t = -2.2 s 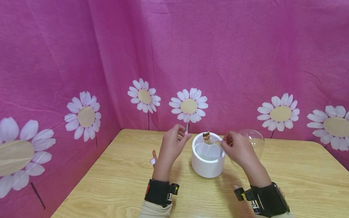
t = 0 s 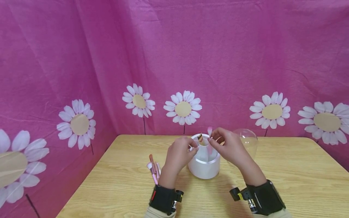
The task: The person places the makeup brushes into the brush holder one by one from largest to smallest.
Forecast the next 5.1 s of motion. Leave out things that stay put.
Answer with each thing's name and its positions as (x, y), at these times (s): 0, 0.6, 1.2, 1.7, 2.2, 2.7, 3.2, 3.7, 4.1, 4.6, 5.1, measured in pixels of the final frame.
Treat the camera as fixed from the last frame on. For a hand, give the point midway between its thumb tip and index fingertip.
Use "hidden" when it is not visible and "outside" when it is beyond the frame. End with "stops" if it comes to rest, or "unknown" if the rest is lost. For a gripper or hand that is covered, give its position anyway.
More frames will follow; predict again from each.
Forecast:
slim pink makeup brush: (210, 143) (209, 147) (209, 150) (209, 153) stops
left hand: (198, 147) (198, 147) (198, 148) (198, 148) (197, 147) (177, 144) (154, 159) (153, 167) (155, 167) stops
right hand: (210, 138) (209, 143) (209, 145) (209, 147) (210, 144) (210, 144) (210, 144) stops

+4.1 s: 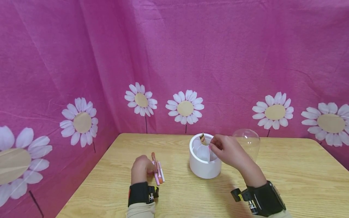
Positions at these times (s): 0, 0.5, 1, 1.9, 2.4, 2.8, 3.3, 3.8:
pink makeup brush with wide head: (156, 175) (155, 175) (153, 171) (166, 138) (185, 139) (198, 143) (201, 144) (206, 142)
left hand: (156, 166) (157, 167) (157, 165) (172, 137) (190, 137) (201, 143) (203, 145) (201, 147)
right hand: (211, 145) (210, 146) (210, 146) (209, 146) (206, 142) (202, 142) (203, 142) (208, 140)

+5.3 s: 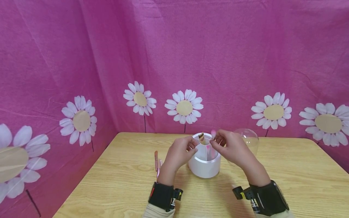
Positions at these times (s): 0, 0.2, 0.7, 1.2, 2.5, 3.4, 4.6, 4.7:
pink makeup brush with wide head: (213, 143) (211, 145) (211, 149) (211, 149) (211, 150) stops
right hand: (213, 142) (212, 143) (212, 146) (213, 147) (212, 149) (211, 147) (214, 142) (214, 142)

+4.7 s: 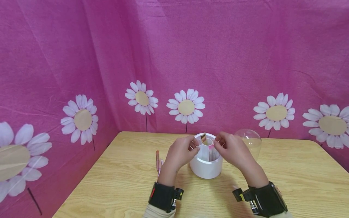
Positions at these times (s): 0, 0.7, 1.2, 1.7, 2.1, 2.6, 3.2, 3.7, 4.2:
brown makeup brush: (158, 161) (158, 161) (158, 161) (158, 161) (158, 161) (158, 161) (161, 160) (160, 158) (161, 148)
left hand: (200, 146) (204, 147) (204, 147) (178, 140) (165, 147) (157, 157) (160, 162) (161, 159) (164, 151)

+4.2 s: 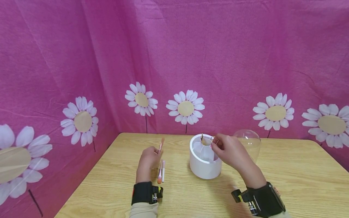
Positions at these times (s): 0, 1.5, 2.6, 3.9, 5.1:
brown makeup brush: (160, 148) (197, 131) (209, 135) (211, 141) (208, 149)
left hand: (164, 152) (197, 138) (206, 143) (204, 151) (206, 151)
right hand: (214, 144) (206, 137) (208, 135) (210, 137) (208, 146)

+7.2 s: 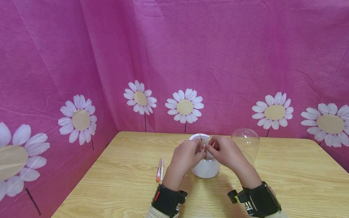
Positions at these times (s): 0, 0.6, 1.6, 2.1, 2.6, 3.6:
pink brush with orange bristles: (159, 171) (159, 171) (159, 171) (159, 172) (158, 171) (167, 150)
left hand: (204, 150) (191, 144) (161, 164) (161, 167) (160, 166) (173, 148)

